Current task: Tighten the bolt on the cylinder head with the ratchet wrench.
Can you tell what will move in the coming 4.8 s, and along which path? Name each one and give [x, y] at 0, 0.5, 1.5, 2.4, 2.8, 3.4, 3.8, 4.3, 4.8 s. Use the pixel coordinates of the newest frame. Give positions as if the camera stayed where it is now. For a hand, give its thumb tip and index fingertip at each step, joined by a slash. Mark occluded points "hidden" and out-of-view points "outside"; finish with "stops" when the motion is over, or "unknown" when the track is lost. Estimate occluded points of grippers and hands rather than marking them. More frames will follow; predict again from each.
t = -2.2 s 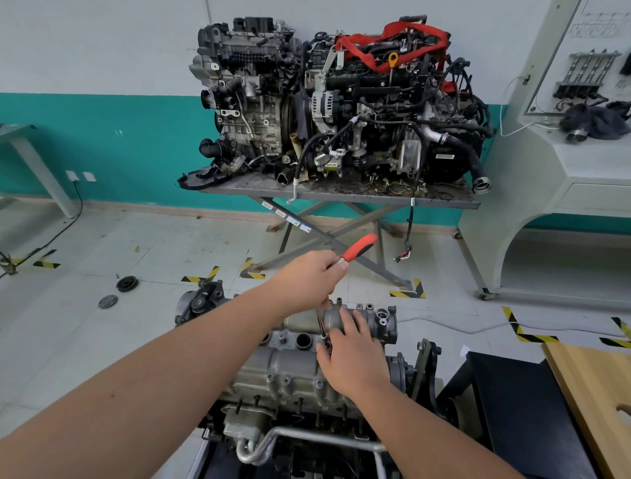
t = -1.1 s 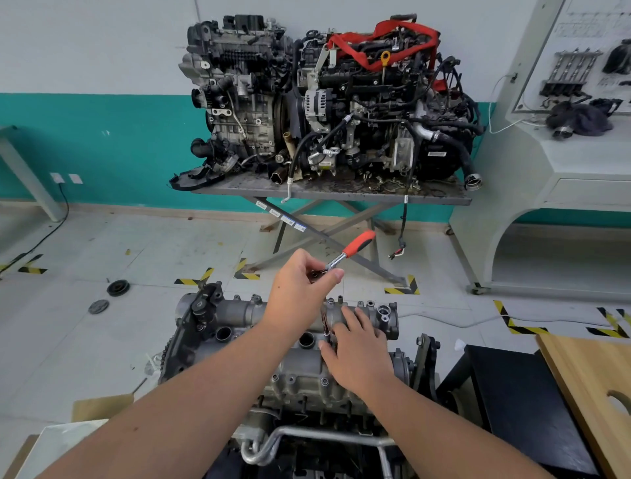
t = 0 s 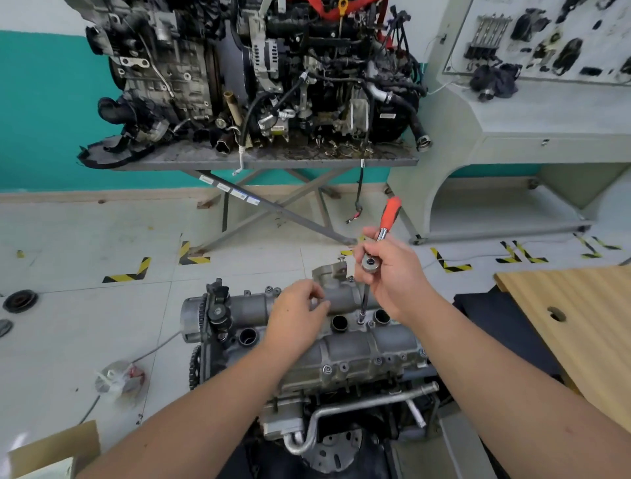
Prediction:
red-handled ratchet wrench with extension: [381, 237] [384, 201] [345, 228] [337, 266] [288, 272] [297, 239] [350, 249] [292, 277] [310, 239]
left hand: [325, 299]/[322, 300] [296, 315]/[291, 308] [299, 335]/[310, 317] [319, 312]/[304, 330] [318, 307]/[305, 318] [323, 311]/[310, 326] [319, 308]/[306, 328] [319, 306]/[307, 323] [322, 311]/[312, 326]
right hand: [366, 249]/[363, 235] [364, 222]/[360, 205] [333, 248]/[326, 232] [313, 263]/[312, 265] [296, 263]/[285, 246] [290, 248]/[286, 251] [321, 243]/[325, 238] [301, 266]/[283, 240] [301, 251]/[299, 256]

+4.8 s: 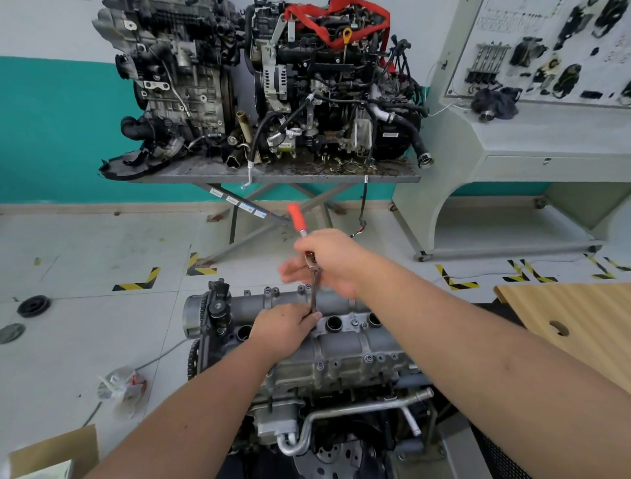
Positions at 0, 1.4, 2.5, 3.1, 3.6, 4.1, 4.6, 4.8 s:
red-handled ratchet wrench with extension: [305, 236] [352, 250] [311, 295] [297, 236] [337, 254] [285, 269] [308, 235] [326, 239]
left hand: [317, 310]/[308, 325] [317, 304]/[305, 324] [308, 316]/[299, 310] [317, 308]/[303, 327] [314, 308]/[301, 327] [314, 308]/[306, 322] [318, 310]/[308, 328] [318, 312]/[305, 330]
right hand: [296, 247]/[294, 251] [330, 233]/[314, 241] [308, 272]/[293, 268] [299, 248]/[297, 256] [311, 247]/[305, 237] [296, 263]/[293, 233] [306, 245]/[301, 253] [308, 243]/[310, 243]

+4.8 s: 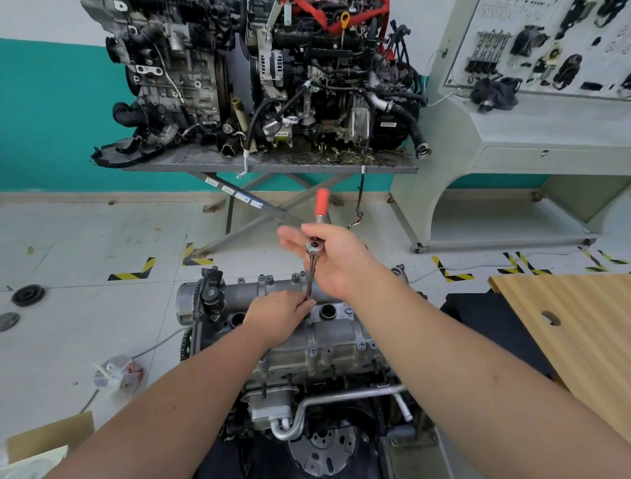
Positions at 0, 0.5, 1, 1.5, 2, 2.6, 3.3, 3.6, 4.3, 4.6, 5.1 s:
red-handled ratchet wrench with extension: [319, 225] [320, 261] [258, 240] [322, 223] [305, 264] [293, 218] [307, 262] [257, 244] [320, 227] [334, 247] [284, 285]
left hand: [312, 299]/[299, 317] [299, 299]/[294, 315] [310, 295]/[301, 311] [310, 297]/[296, 314] [304, 296]/[296, 304] [311, 294]/[295, 315] [302, 298]/[294, 307] [305, 295]/[296, 312] [311, 297]/[295, 317] [305, 296]/[293, 316] [286, 294]/[294, 294]
right hand: [301, 229]/[303, 229] [291, 245]/[283, 229] [277, 236]/[285, 230] [300, 227]/[307, 229] [301, 248]/[287, 234] [292, 229]/[286, 240] [290, 242]/[281, 233] [273, 239]/[286, 232] [291, 241]/[294, 237] [300, 221]/[289, 216] [290, 261]/[281, 254]

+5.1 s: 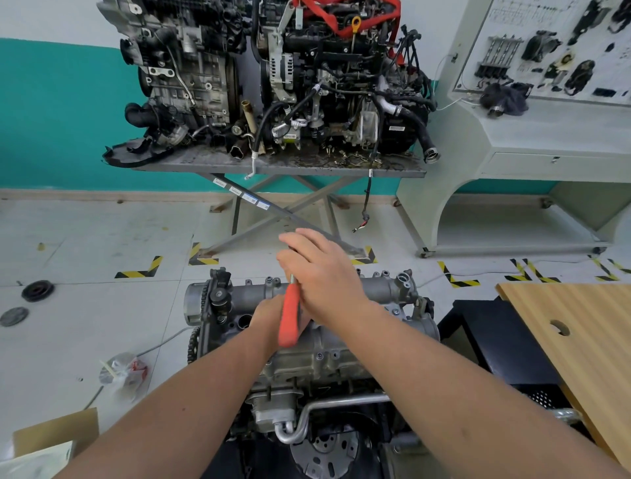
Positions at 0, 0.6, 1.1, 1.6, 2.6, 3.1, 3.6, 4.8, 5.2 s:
red-handled ratchet wrench with extension: [293, 288] [308, 222] [341, 256] [273, 252] [316, 272] [289, 226] [348, 238] [347, 235] [320, 257]
left hand: [293, 297]/[301, 297] [320, 298]/[300, 319] [316, 297]/[299, 318] [315, 297]/[307, 312] [308, 299]/[307, 308] [318, 297]/[299, 318] [318, 297]/[303, 320] [317, 292]/[299, 317] [315, 292]/[298, 310]
right hand: [299, 265]/[290, 257] [307, 236]/[304, 242] [319, 236]/[313, 224] [286, 247]/[294, 230] [303, 252]/[290, 244] [300, 228]/[306, 246] [309, 232]/[319, 233] [314, 227]/[322, 229] [313, 248]/[300, 239]

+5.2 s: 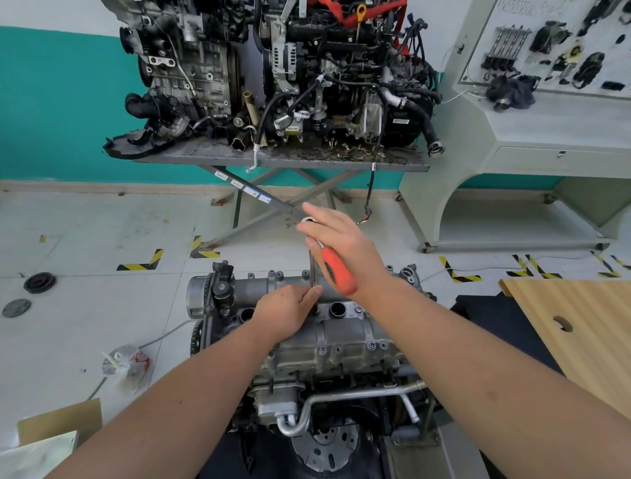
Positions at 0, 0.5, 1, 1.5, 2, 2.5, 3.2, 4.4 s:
red-handled ratchet wrench with extension: [324, 251] [316, 218] [356, 232] [295, 227] [357, 237] [305, 242] [366, 232] [342, 260]
left hand: [319, 286]/[302, 304] [283, 289]/[295, 285] [273, 287]/[287, 282] [269, 280]/[283, 280] [264, 278]/[275, 277] [280, 283]/[284, 280] [297, 296]/[306, 289] [273, 280]/[285, 278]
right hand: [318, 241]/[304, 233] [321, 228]/[320, 236] [328, 216]/[316, 215] [301, 227]/[318, 232] [322, 223]/[338, 228] [316, 236]/[316, 233] [318, 217]/[310, 228] [315, 240]/[307, 229]

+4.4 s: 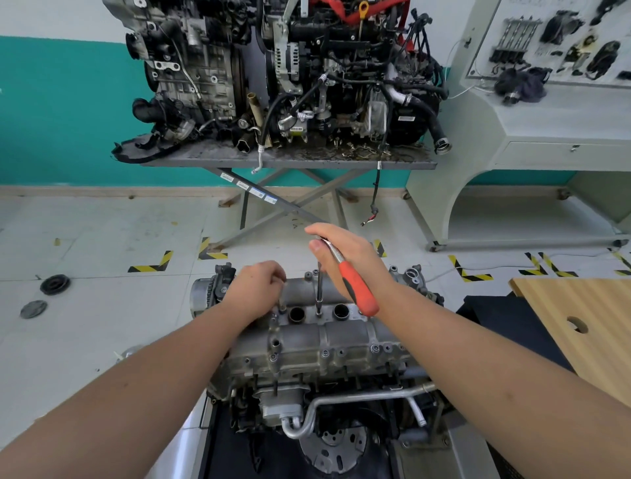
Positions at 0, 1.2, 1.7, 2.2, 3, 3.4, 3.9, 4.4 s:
red-handled ratchet wrench with extension: [341, 262] [345, 255] [344, 261] [286, 246] [325, 218] [324, 217] [300, 225] [269, 259]
left hand: [274, 282]/[286, 280] [271, 294]/[273, 310] [279, 291]/[277, 314] [321, 306]/[312, 307] [310, 311]/[317, 307] [310, 312]/[316, 306] [314, 307]/[314, 313] [310, 310]/[314, 311]
right hand: [313, 242]/[305, 231] [323, 238]/[312, 229] [321, 243]/[309, 235] [296, 238]/[315, 239] [333, 225]/[339, 235] [331, 224]/[339, 231] [313, 230]/[324, 235] [275, 259]/[303, 260]

